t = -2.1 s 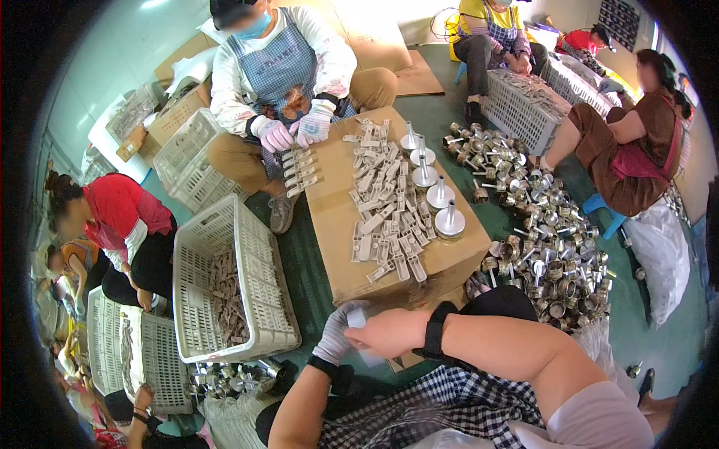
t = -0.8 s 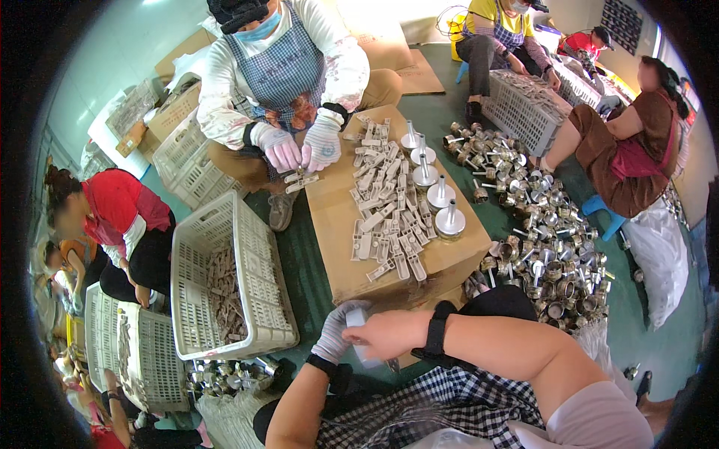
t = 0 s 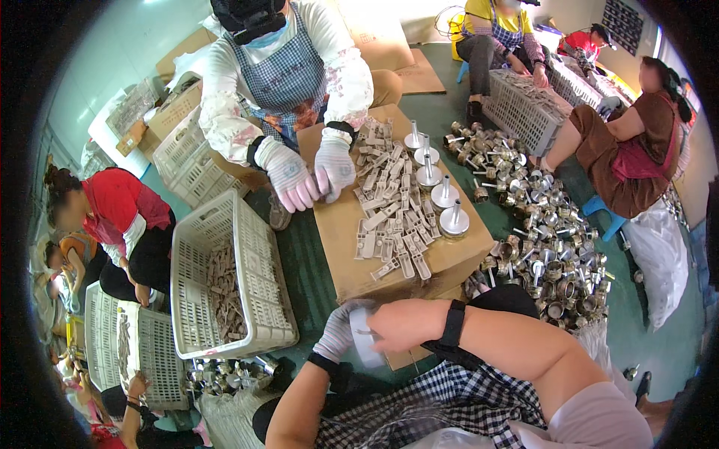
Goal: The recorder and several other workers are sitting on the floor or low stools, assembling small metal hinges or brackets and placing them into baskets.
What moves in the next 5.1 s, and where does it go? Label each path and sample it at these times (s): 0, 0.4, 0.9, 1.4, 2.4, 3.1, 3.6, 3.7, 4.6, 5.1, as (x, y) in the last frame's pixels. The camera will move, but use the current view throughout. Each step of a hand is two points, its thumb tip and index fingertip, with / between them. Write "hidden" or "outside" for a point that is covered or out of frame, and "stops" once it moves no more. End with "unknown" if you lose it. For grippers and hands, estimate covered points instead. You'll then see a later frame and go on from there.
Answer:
roll of clear tape: (363, 336) (358, 331) (362, 334) (359, 332) (354, 323) (358, 323) stops
serrated metal tape cutter: (394, 363) (395, 363) (380, 366) (378, 366) (376, 358) (382, 359) stops
left hand: (359, 312)/(369, 306) (354, 308)/(364, 303) (362, 310)/(371, 307) (358, 309)/(366, 305) (346, 292)/(358, 295) (354, 295)/(364, 293) stops
right hand: (380, 349)/(386, 334) (371, 360)/(373, 346) (388, 388)/(385, 380) (388, 387)/(386, 377) (390, 380)/(391, 370) (392, 380)/(393, 368) (393, 380)/(394, 368) stops

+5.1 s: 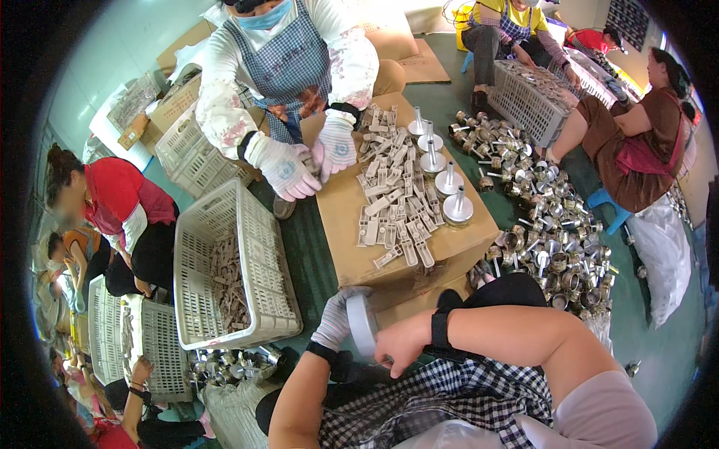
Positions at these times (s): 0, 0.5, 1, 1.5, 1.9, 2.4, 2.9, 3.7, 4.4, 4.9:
roll of clear tape: (362, 324) (362, 326) (470, 316) (446, 321) (445, 318) (443, 323) (441, 324) (438, 325) (420, 309) (422, 307)
serrated metal tape cutter: (386, 360) (387, 361) (416, 354) (446, 346) (453, 343) (451, 346) (451, 349) (447, 352) hidden hidden
left hand: (357, 297)/(366, 295) (356, 299)/(367, 295) (471, 307)/(481, 293) (456, 313)/(469, 304) (454, 314)/(470, 302) (453, 309)/(467, 300) (450, 313)/(467, 301) (447, 315)/(465, 301) (427, 296)/(438, 296) (426, 296)/(440, 294)
right hand: (398, 380)/(398, 368) (397, 380)/(399, 368) (473, 385)/(474, 373) (438, 364)/(440, 351) (440, 346)/(440, 336) (441, 340)/(451, 304) (440, 344)/(450, 302) (437, 349)/(447, 305) (417, 348)/(425, 301) (414, 350)/(421, 303)

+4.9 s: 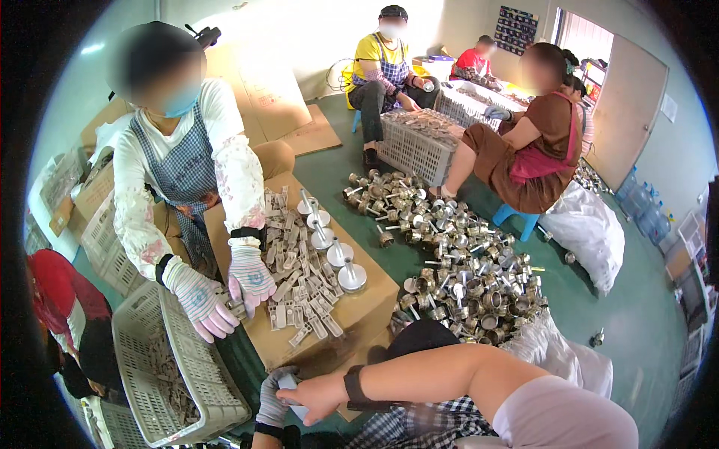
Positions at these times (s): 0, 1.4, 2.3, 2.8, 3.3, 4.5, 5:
roll of clear tape: (292, 392) (284, 392) (285, 390) (284, 392) (285, 394) (314, 383) (320, 400)
left hand: (285, 384)/(290, 371) (277, 384)/(280, 375) (275, 379)/(284, 375) (275, 383)/(282, 377) (290, 388)/(288, 374) (318, 374)/(310, 353) (322, 393)/(317, 374)
right hand: (313, 427)/(279, 398) (310, 431)/(276, 404) (312, 430)/(277, 403) (311, 431)/(277, 405) (311, 428)/(281, 407) (328, 412)/(301, 389) (344, 440)/(316, 423)

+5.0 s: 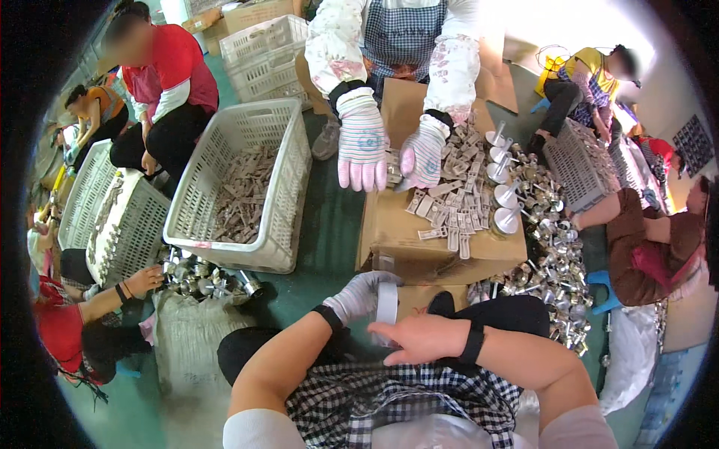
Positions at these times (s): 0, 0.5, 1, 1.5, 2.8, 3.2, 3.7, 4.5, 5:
roll of clear tape: (386, 310) (393, 312) (394, 313) (396, 311) (389, 326) (386, 273) (377, 215) (323, 185) (325, 186)
serrated metal tape cutter: hidden (403, 263) (392, 259) (388, 262) (439, 240) (479, 240) (390, 307) (369, 308) (373, 307)
left hand: (396, 304)/(403, 285) (400, 302)/(406, 285) (400, 302)/(408, 285) (398, 302)/(408, 284) (387, 315)/(412, 303) (401, 266)/(412, 238) (380, 195)/(387, 176) (332, 163)/(323, 133) (334, 161)/(321, 135)
right hand: (393, 363)/(377, 329) (404, 260)/(411, 241) (405, 266)/(395, 254) (406, 271)/(397, 265) (433, 252)/(440, 236) (472, 232)/(474, 217) (372, 314)/(371, 308) (353, 316)/(353, 309) (357, 317)/(357, 311)

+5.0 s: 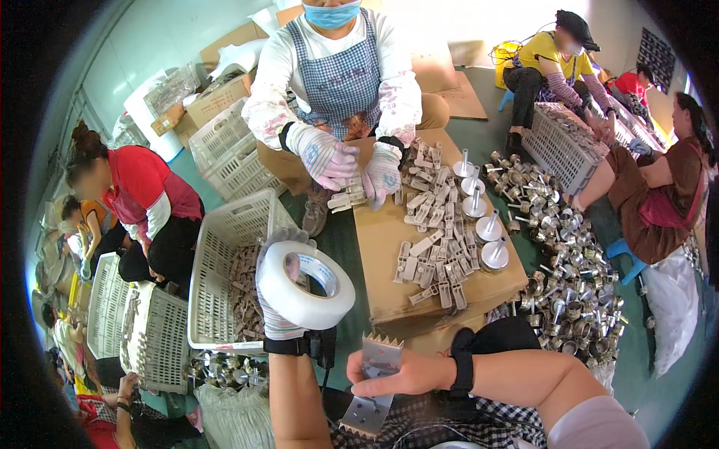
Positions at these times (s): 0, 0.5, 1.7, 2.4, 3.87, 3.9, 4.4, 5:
roll of clear tape: (306, 285) (313, 286) (311, 290) (328, 283) (377, 240) (377, 240) (368, 244) (374, 246)
serrated metal tape cutter: (373, 385) (378, 388) (366, 373) (374, 358) (381, 361) (381, 359) (382, 351) (377, 354)
left hand: (305, 261)/(288, 237) (306, 260)/(296, 236) (305, 271)/(308, 260) (308, 265)/(319, 250) (367, 214)/(368, 200) (364, 214)/(367, 201) (364, 223)/(358, 210) (361, 227)/(359, 212)
right hand: (359, 397)/(361, 390) (364, 398)/(368, 391) (349, 399)/(350, 391) (348, 394)/(349, 386) (352, 405)/(356, 402) (353, 404)/(356, 401) (356, 375)/(359, 374) (361, 364)/(360, 359)

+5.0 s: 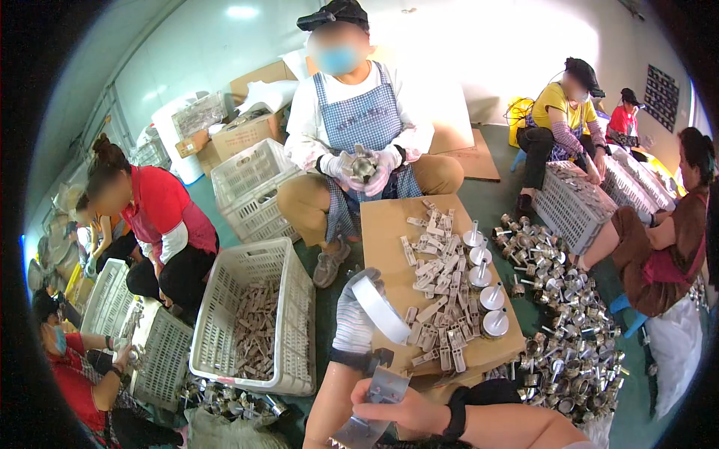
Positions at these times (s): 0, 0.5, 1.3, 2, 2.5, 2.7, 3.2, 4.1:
roll of clear tape: (381, 309) (376, 310) (377, 314) (381, 313) (400, 305) stops
serrated metal tape cutter: (374, 407) (376, 398) (372, 399) (374, 398) (389, 393) (390, 392) (391, 390) (387, 396)
left hand: (371, 291)/(370, 276) (367, 291)/(364, 277) (371, 295)/(369, 280) (375, 296)/(372, 278) (391, 294)/(387, 272) (390, 301)/(387, 270) stops
right hand: (359, 414)/(357, 410) (365, 397)/(362, 394) (360, 400)/(359, 398) (362, 396)/(362, 395) (380, 393)/(379, 389) (381, 392)/(381, 387) (382, 391)/(382, 387) (376, 396)/(377, 391)

